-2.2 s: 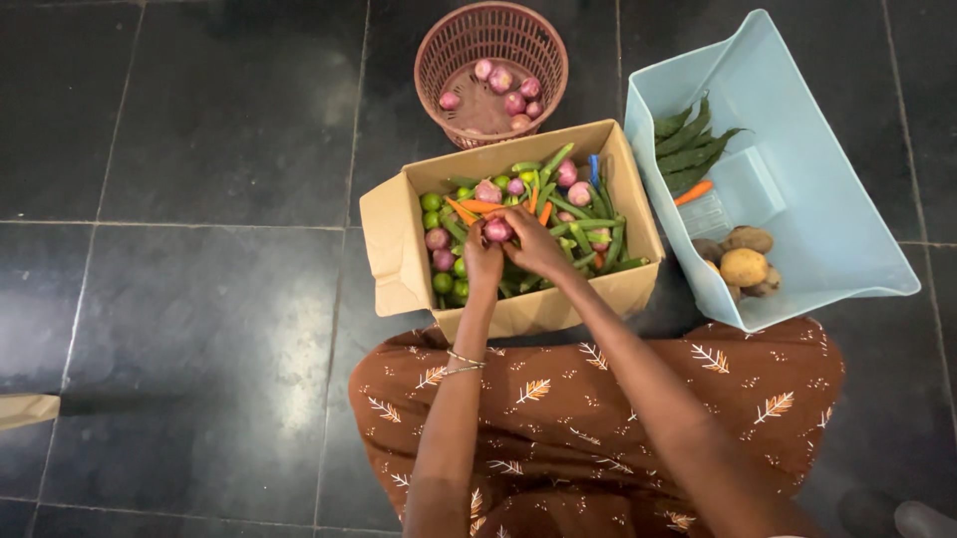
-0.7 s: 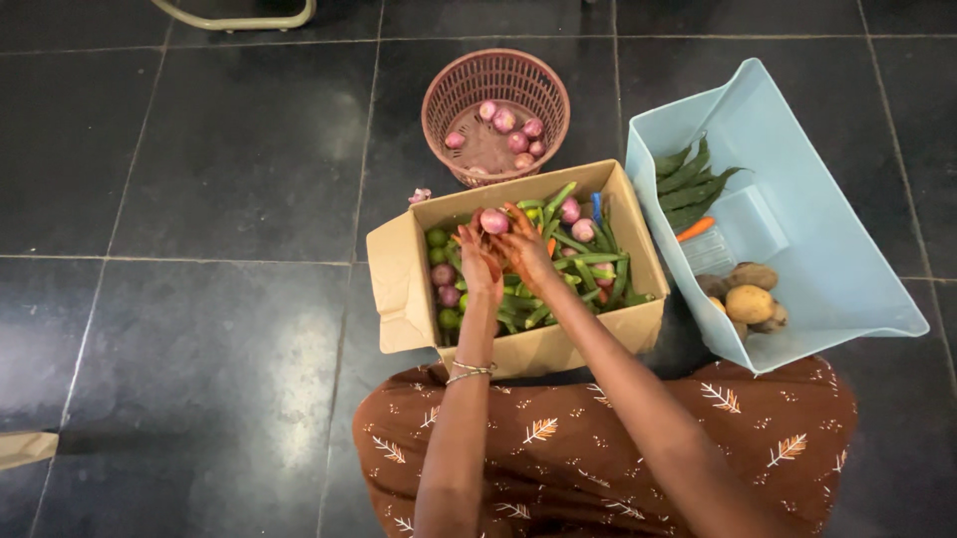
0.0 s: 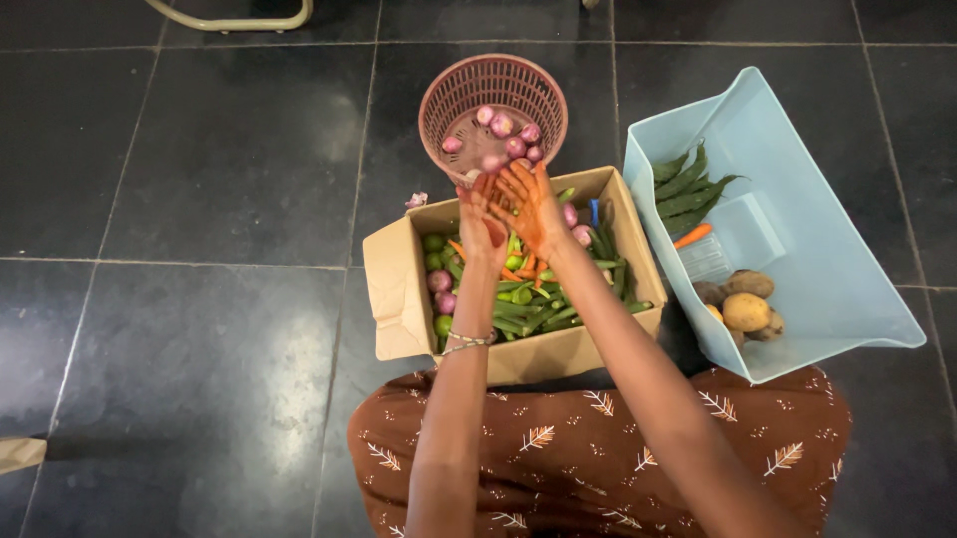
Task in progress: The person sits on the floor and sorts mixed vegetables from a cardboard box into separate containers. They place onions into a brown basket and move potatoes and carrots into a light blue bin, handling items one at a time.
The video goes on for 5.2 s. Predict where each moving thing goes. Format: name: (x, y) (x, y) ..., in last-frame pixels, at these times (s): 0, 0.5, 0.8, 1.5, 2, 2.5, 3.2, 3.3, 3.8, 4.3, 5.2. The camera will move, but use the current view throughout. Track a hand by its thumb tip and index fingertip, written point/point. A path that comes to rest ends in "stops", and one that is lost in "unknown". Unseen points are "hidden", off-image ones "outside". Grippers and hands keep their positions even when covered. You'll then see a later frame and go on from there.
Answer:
small pale pink onion: hidden (483, 333) (483, 333) hidden hidden (488, 323) (502, 266) (503, 264) (501, 262) (496, 265) (509, 257)
left hand: (459, 190)/(485, 172) (466, 263)/(477, 251) (470, 287)/(476, 284) (475, 299)/(473, 296) (481, 294)/(479, 298) (490, 307)/(496, 299) (502, 272)/(500, 249) (501, 266)/(500, 249) (498, 262)/(492, 256) (489, 268)/(488, 251) (493, 265)/(494, 247)
right hand: (544, 164)/(512, 161) (530, 242)/(515, 238) (486, 310)/(480, 309) (478, 333)/(485, 323) (485, 324)/(493, 320) (496, 289)/(495, 287) (517, 266)/(510, 254) (519, 266)/(511, 253) (519, 268)/(512, 254) (520, 263)/(508, 256) (544, 246)/(517, 245)

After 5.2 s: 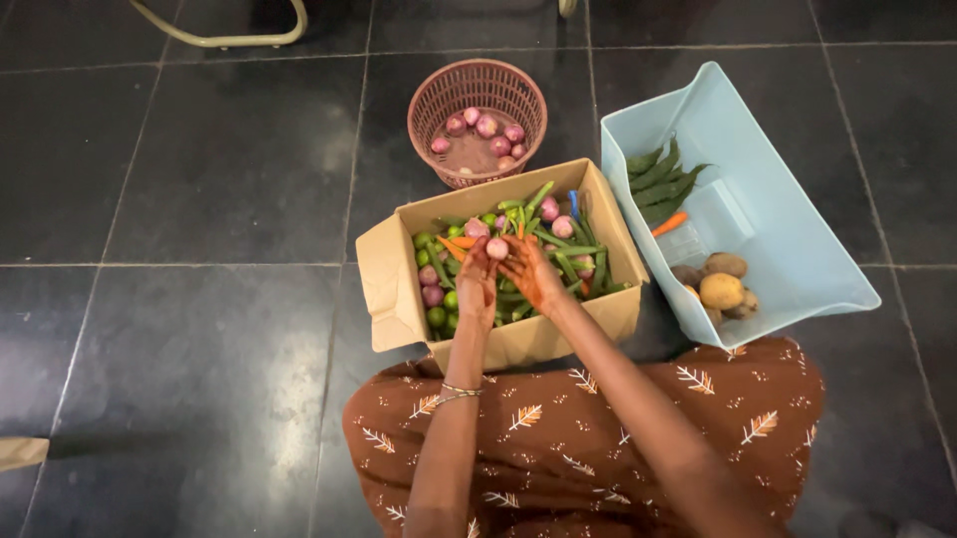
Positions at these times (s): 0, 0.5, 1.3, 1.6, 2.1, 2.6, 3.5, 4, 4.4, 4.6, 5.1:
small pale pink onion: (496, 248) (479, 156) (484, 165) stops
pink-purple onion: (432, 294) (432, 294) (432, 294) (432, 294) hidden hidden (483, 263) (496, 257) (496, 255) (495, 254) (499, 261)
left hand: (481, 255)/(482, 239) (452, 169)/(472, 158) (498, 261)/(499, 250) (488, 261)/(486, 251) (467, 273)/(449, 253) (457, 281)/(443, 274) (489, 270)/(470, 245) (498, 264)/(484, 243) (497, 264)/(486, 244) (495, 263)/(485, 242) (502, 268)/(493, 248)
right hand: (529, 237)/(504, 237) (537, 149)/(503, 151) (499, 255)/(488, 256) (491, 256)/(481, 257) (468, 274)/(457, 262) (467, 280)/(457, 272) (492, 252)/(477, 251) (507, 247)/(496, 243) (509, 247)/(497, 243) (505, 249)/(499, 239) (512, 249)/(507, 244)

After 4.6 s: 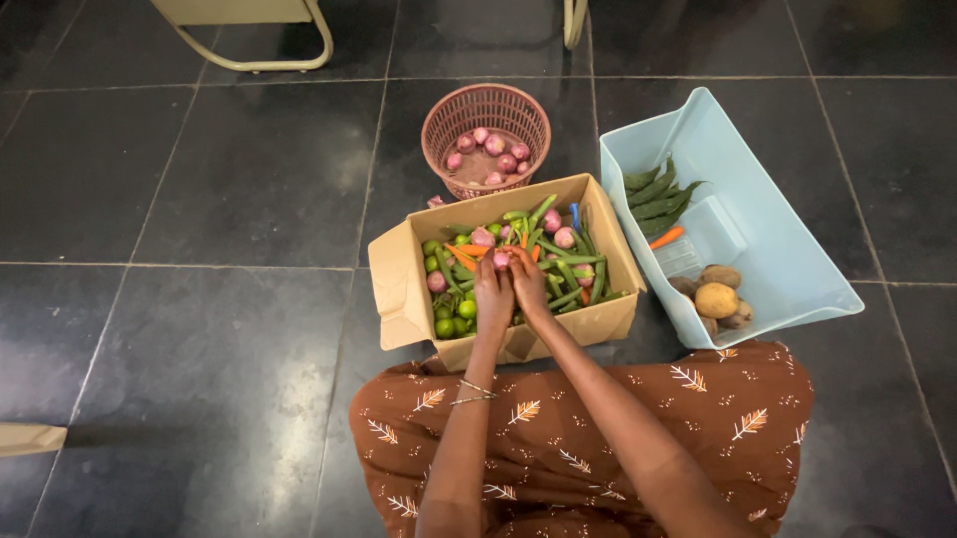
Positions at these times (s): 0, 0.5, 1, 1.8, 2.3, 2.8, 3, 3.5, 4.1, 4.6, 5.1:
left hand: (501, 266)/(492, 246) (508, 272)/(499, 253) (508, 269)/(497, 257) (490, 264)/(492, 261) (489, 266)/(492, 262) (481, 268)/(483, 255) (488, 264)/(486, 257) (491, 263)/(493, 260) (500, 265)/(497, 261) (496, 262)/(495, 258) (487, 254)/(496, 243)
right hand: (511, 255)/(505, 247) (518, 254)/(513, 251) (516, 262)/(511, 253) (497, 273)/(495, 255) (497, 279)/(494, 256) (501, 266)/(499, 255) (503, 265)/(499, 257) (512, 258)/(506, 252) (508, 266)/(502, 252) (509, 264)/(504, 249) (525, 246)/(506, 240)

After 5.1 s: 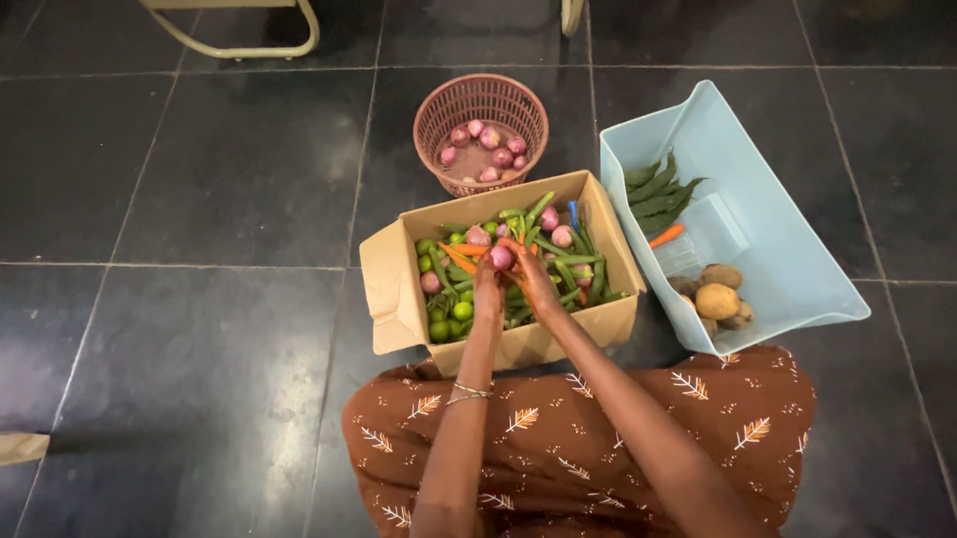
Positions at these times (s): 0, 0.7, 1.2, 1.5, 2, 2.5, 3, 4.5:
pink-purple onion: (501, 257) (495, 244) (495, 221) (488, 156) stops
left hand: (485, 254)/(494, 242) (466, 249)/(484, 236) (464, 231)/(485, 218) (464, 188)/(489, 176) (461, 255)/(476, 244) (450, 277)/(447, 262) (484, 293)/(481, 271) (451, 265)/(448, 255)
right hand: (525, 247)/(505, 240) (532, 231)/(507, 225) (537, 208)/(508, 203) (543, 158)/(511, 157) (543, 232)/(515, 231) (519, 261)/(504, 262) (505, 268)/(487, 270) (495, 272)/(481, 272)

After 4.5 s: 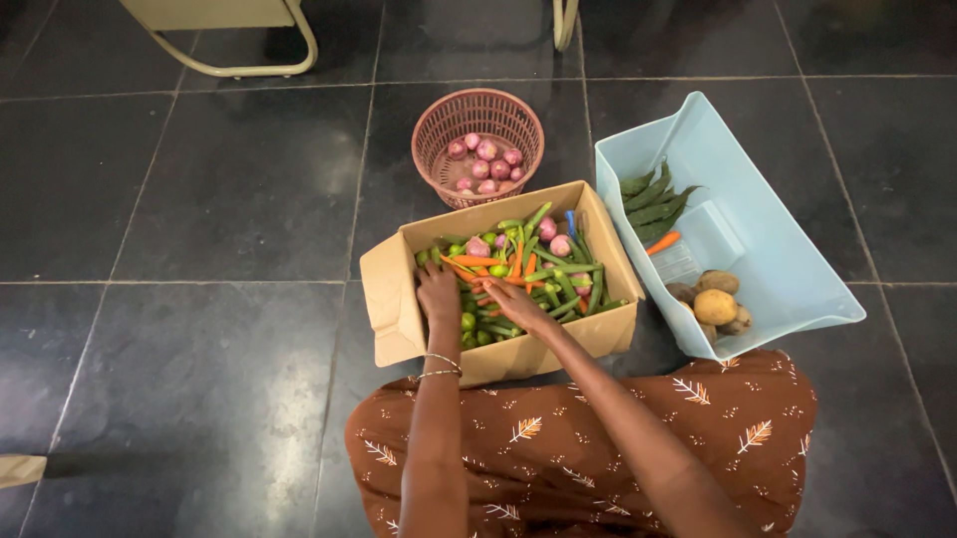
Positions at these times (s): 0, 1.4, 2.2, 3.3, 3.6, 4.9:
dark red onion: (430, 293) (430, 293) hidden hidden (479, 290) (497, 275)
piece of pink onion skin: hidden (483, 272) (418, 214) hidden hidden hidden
left hand: (444, 278)/(441, 267) (481, 272)/(480, 264) (417, 246)/(418, 225) (436, 272)/(448, 269) (469, 271)/(479, 265) (500, 272)/(498, 278)
right hand: (487, 283)/(474, 284) (490, 281)/(484, 276) (438, 216)/(435, 205) (448, 309)/(445, 297) (478, 294)/(474, 274) (511, 286)/(509, 264)

